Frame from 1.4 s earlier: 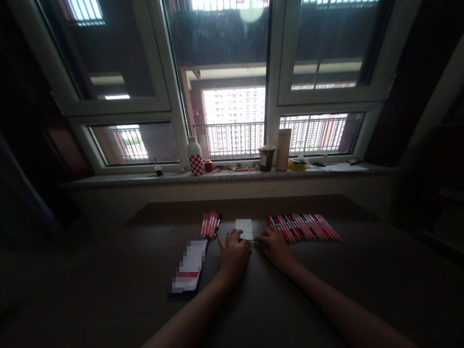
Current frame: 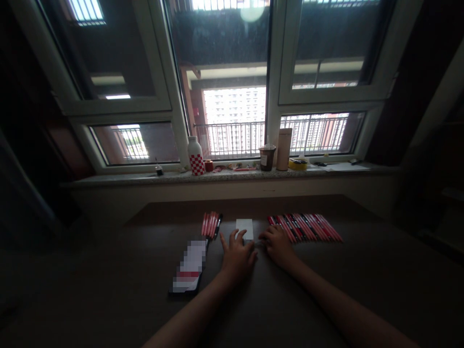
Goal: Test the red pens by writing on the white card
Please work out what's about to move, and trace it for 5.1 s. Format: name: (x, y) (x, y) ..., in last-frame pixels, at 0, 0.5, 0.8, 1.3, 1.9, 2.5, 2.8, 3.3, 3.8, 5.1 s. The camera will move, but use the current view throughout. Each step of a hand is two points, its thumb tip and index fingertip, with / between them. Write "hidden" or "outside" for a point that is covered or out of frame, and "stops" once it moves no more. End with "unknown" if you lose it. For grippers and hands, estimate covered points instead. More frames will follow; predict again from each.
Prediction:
left hand: (255, 252)/(255, 244) (256, 253)/(256, 245) (255, 252)/(256, 245) (255, 252)/(255, 245) (254, 250)/(253, 243) (247, 250)/(238, 233) (247, 250)/(230, 233) (247, 251)/(232, 238) stops
right hand: (264, 240)/(259, 239) (264, 239)/(260, 238) (264, 240)/(260, 238) (262, 241)/(258, 239) (264, 240)/(258, 237) (263, 245)/(255, 245) (262, 247)/(255, 247) (264, 246)/(256, 248) (266, 245)/(256, 240) (253, 244)/(252, 241)

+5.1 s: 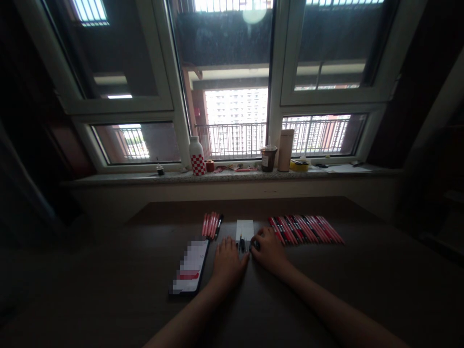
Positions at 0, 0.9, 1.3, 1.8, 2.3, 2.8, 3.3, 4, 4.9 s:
left hand: (246, 253)/(235, 239) (246, 253)/(239, 234) (249, 250)/(249, 244) (249, 248)/(249, 248) (246, 243)/(248, 243) (247, 243)/(248, 243) (247, 243)/(249, 243) (247, 244)/(249, 242) (242, 243)/(244, 241)
right hand: (254, 245)/(252, 242) (263, 241)/(260, 239) (260, 242)/(258, 241) (261, 239)/(258, 238) (261, 238)/(256, 237) (261, 238)/(256, 237) (258, 240)/(254, 239) (256, 242)/(251, 241) (264, 247)/(254, 246)

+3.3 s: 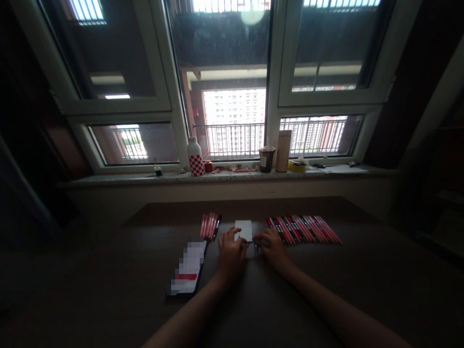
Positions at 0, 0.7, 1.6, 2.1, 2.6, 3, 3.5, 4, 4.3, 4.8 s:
clear pen barrel: (256, 249) (256, 249) (255, 247) (254, 242) (254, 241) (253, 241) (251, 242) (256, 237) stops
right hand: (257, 240)/(253, 240) (255, 242)/(250, 241) (262, 247)/(253, 246) (261, 242)/(256, 240) (263, 240)/(257, 238) (260, 241)/(255, 239) (258, 243)/(253, 242) (260, 239)/(256, 236) (261, 235)/(259, 231) (260, 235)/(257, 230)

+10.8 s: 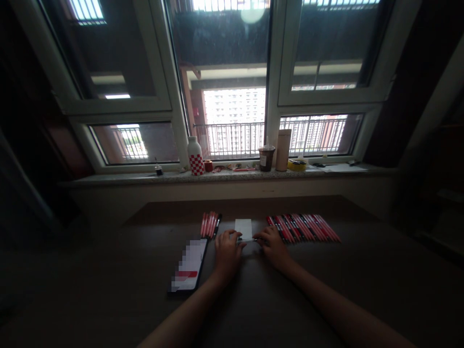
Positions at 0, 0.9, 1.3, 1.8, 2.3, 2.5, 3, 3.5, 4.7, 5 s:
black pen grip: (241, 246) (241, 246) (241, 246) (241, 246) (241, 246) (241, 246) (241, 246) (240, 241) (239, 236) (238, 236)

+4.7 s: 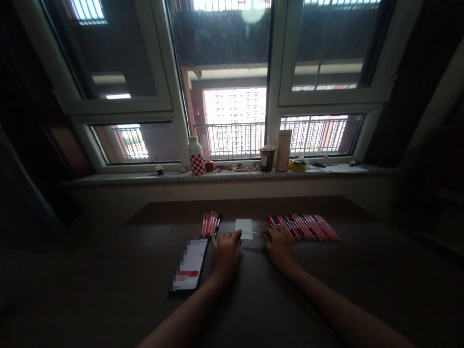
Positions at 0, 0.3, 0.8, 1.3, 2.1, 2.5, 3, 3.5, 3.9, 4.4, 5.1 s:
black pen grip: (239, 236) (238, 236) (238, 236) (240, 238) (244, 240) (244, 240) (248, 233) (249, 234) (249, 234) stops
left hand: (240, 239)/(241, 232) (239, 240)/(239, 231) (237, 240)/(240, 235) (237, 241)/(241, 237) (241, 242)/(245, 240) (243, 242)/(245, 237) (241, 247)/(237, 246) (237, 247)/(236, 246) (240, 248)/(238, 246) (241, 247)/(241, 247) (232, 242)/(231, 239)
right hand: (265, 235)/(261, 236) (265, 235)/(260, 236) (266, 236)/(259, 236) (264, 236)/(259, 236) (259, 240)/(253, 237) (255, 242)/(251, 239) (260, 237)/(256, 235) (261, 236)/(257, 235) (261, 236)/(257, 235) (261, 237)/(258, 236) (264, 235)/(260, 235)

